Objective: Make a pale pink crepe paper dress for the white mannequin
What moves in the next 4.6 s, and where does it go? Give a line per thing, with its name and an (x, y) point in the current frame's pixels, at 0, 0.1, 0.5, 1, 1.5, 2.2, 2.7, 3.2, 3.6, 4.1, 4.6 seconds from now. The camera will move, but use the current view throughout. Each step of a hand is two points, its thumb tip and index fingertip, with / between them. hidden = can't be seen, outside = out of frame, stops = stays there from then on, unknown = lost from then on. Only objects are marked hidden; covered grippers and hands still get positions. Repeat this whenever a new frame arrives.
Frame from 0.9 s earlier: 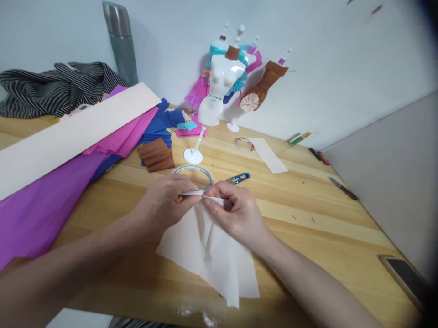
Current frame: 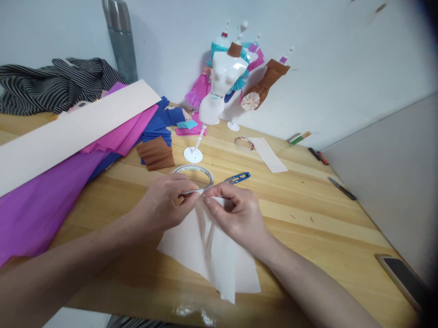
right hand: (208, 197)/(205, 205) (207, 198)/(207, 204) (208, 197)/(209, 204) (208, 195)/(216, 200) (208, 196)/(219, 200) (207, 199)/(208, 205) (207, 201)/(209, 208) (210, 197)/(214, 206) (210, 197)/(220, 205) (211, 195)/(220, 201) (211, 198)/(217, 206)

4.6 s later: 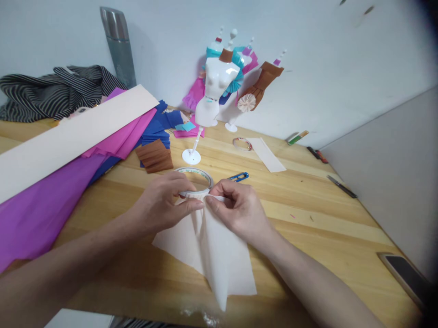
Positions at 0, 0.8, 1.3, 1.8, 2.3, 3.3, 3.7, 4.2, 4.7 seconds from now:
pale pink pleated crepe paper: (210, 246) (211, 246) (215, 252) (218, 255) (215, 244) (220, 251) (222, 257) (217, 248) (217, 246)
left hand: (199, 197)/(193, 202) (195, 193)/(193, 202) (196, 195)/(193, 203) (195, 192)/(196, 201) (197, 192)/(196, 198) (194, 190)/(195, 202) (197, 195)/(193, 207) stops

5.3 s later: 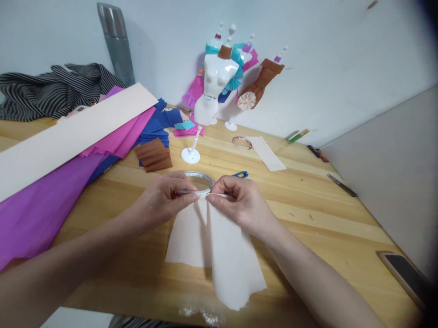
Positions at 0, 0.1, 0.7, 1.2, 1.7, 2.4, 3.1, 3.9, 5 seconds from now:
pale pink pleated crepe paper: (216, 246) (216, 246) (215, 241) (206, 257) (209, 231) (207, 216) (209, 212) (201, 255) (201, 253)
thin roll of white tape: (196, 182) (196, 182) (192, 179) (184, 188) (199, 170) (204, 162) (209, 160) (194, 193) (188, 189)
right hand: (208, 197)/(216, 202) (209, 197)/(217, 202) (204, 192)/(215, 189) (204, 204)/(202, 196) (214, 183)/(215, 184) (217, 177)/(222, 180) (223, 173)/(229, 178) (205, 206)/(198, 205) (211, 213)/(199, 177)

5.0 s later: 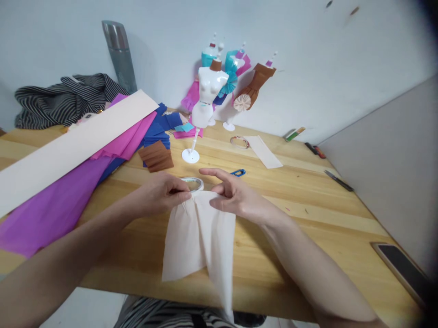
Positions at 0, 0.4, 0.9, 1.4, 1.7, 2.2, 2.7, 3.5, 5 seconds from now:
pale pink pleated crepe paper: (201, 241) (209, 241) (204, 248) (204, 249) (204, 249) (204, 250) (203, 253) (201, 251) (211, 211)
thin roll of white tape: (188, 186) (191, 188) (192, 189) (192, 190) (192, 190) (191, 190) (191, 189) (192, 192) (212, 162)
left hand: (189, 194)/(178, 204) (190, 197)/(179, 206) (192, 200)/(178, 209) (192, 201)/(179, 210) (192, 201)/(178, 209) (192, 202)/(177, 211) (194, 200)/(179, 209) (192, 204)/(177, 213) (199, 182)/(193, 166)
right hand: (209, 206)/(198, 175) (206, 200)/(217, 203) (203, 204)/(208, 210) (203, 205)/(212, 208) (203, 204)/(212, 208) (203, 204)/(212, 208) (201, 205)/(200, 211) (198, 205)/(212, 199) (216, 173)/(220, 177)

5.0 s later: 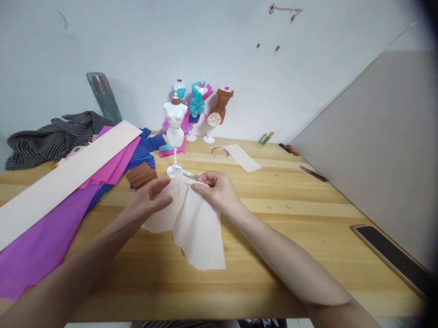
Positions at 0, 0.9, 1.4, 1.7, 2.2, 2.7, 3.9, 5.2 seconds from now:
pale pink pleated crepe paper: (192, 220) (190, 237) (183, 261) (184, 266) (184, 249) (185, 251) stops
thin roll of white tape: (188, 176) (181, 193) (177, 203) (175, 205) (170, 199) (171, 200) (173, 200) (175, 203)
left hand: (175, 196)/(174, 182) (165, 187)/(170, 186) (179, 217)/(159, 222) (185, 218)/(165, 228) (179, 210)/(160, 221) (179, 212)/(161, 221) (181, 214)/(158, 222) (178, 216)/(159, 223)
right hand: (192, 185)/(197, 188) (188, 201)/(194, 203) (183, 223)/(176, 213) (187, 229)/(177, 196) (187, 210)/(194, 210) (185, 211)/(184, 216) (185, 210)/(193, 213) (189, 211)/(195, 215)

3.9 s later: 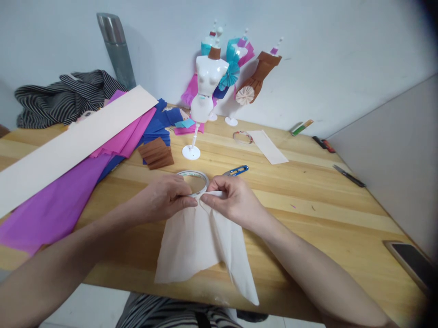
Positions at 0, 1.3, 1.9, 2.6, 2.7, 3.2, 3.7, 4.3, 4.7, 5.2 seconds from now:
pale pink pleated crepe paper: (203, 241) (207, 244) (204, 244) (201, 247) (199, 251) (208, 266) (216, 277) (207, 266) (198, 257) (200, 240)
thin roll of white tape: (192, 183) (194, 187) (196, 189) (195, 189) (194, 190) (196, 194) hidden hidden hidden (196, 184)
left hand: (201, 200)/(172, 205) (197, 202)/(174, 206) (199, 205)/(175, 208) (201, 206)/(174, 209) (200, 208)/(175, 211) (196, 208)/(171, 208) unknown
right hand: (204, 196)/(212, 201) (210, 199)/(216, 204) (208, 199)/(217, 202) (204, 201)/(215, 203) (203, 202)/(217, 201) (212, 206)/(212, 202) (208, 207)/(211, 206) (204, 204)/(209, 204) (206, 201)/(205, 194) (208, 195)/(209, 179)

